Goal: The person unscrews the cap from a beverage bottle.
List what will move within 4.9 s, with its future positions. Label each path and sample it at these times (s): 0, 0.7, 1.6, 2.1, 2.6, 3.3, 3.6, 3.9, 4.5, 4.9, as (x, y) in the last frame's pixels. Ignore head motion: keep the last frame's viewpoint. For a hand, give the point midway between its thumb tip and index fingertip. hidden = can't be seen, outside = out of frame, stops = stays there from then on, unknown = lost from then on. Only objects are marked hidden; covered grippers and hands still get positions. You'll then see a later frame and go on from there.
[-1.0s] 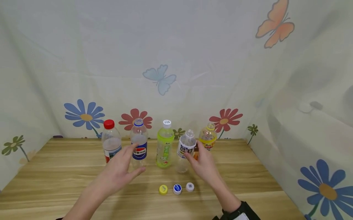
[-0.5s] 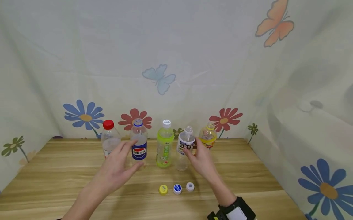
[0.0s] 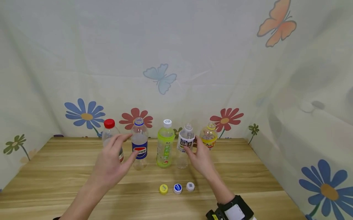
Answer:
clear water bottle with red and white label: (112, 145) (112, 145) (113, 146) (113, 147) (113, 146) (121, 154) (128, 158) (131, 163) (139, 175) (142, 178)
red bottle cap: (109, 123) (109, 123) (110, 123) (110, 123) (113, 121) (131, 127) (141, 133) (151, 140) (169, 159) (175, 165)
left hand: (139, 143) (118, 132) (116, 134) (117, 135) (118, 134) (130, 142) (138, 147) (145, 153) (159, 166) (163, 172)
right hand: (190, 140) (191, 142) (188, 151) (183, 155) (182, 157) (181, 158) (181, 160) (180, 158) (175, 159) (173, 163)

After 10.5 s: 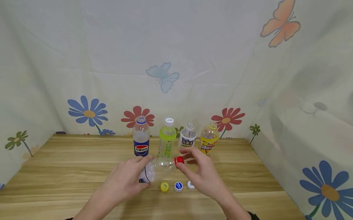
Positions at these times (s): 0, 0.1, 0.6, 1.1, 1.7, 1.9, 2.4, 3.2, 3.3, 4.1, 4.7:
clear water bottle with red and white label: (142, 173) (142, 174) (142, 174) (142, 174) (139, 171) (139, 169) (137, 165) (129, 158) (128, 157) (117, 149) (113, 146)
red bottle cap: (180, 161) (181, 162) (181, 162) (181, 161) (185, 159) (187, 160) (194, 168) (199, 177) (199, 178) (199, 182) (201, 184)
left hand: (157, 170) (157, 170) (158, 170) (157, 170) (155, 167) (154, 166) (149, 159) (137, 152) (136, 152) (124, 144) (119, 142)
right hand: (180, 156) (182, 154) (182, 157) (181, 160) (184, 158) (186, 159) (192, 167) (200, 177) (200, 177) (203, 181) (203, 181)

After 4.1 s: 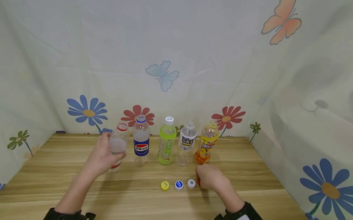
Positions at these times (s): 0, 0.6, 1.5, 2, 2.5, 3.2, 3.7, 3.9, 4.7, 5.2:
clear water bottle with red and white label: (117, 149) (113, 145) stops
bottle with green label: (167, 142) (167, 142) (167, 142) (167, 142) (167, 142) (167, 142) (167, 142) (167, 142) (166, 149) (166, 154)
white bottle cap with green print: (169, 120) (169, 120) (169, 120) (169, 120) (169, 120) (169, 120) (169, 120) (169, 120) (171, 130) (175, 132)
left hand: (124, 143) (119, 141) (115, 136) (111, 131) (113, 130) (123, 131) (127, 134) (128, 135) (130, 136) (135, 139)
right hand: (204, 180) (204, 180) (197, 175) (190, 163) (185, 151) (178, 131) (170, 127) (169, 128) (170, 131) (172, 132)

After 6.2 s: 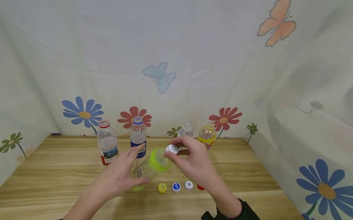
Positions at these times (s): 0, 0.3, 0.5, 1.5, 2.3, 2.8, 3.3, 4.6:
bottle with green label: (152, 168) (150, 168) (149, 166) (149, 170) (149, 172) (147, 173) (145, 174) (143, 171)
white bottle cap with green print: (172, 150) (174, 152) (176, 152) (178, 158) (177, 160) (176, 161) (174, 163) (173, 163)
left hand: (152, 160) (154, 163) (154, 164) (153, 169) (152, 172) (151, 174) (148, 173) (146, 170)
right hand: (170, 149) (172, 150) (174, 151) (178, 155) (177, 156) (176, 159) (173, 162) (174, 161)

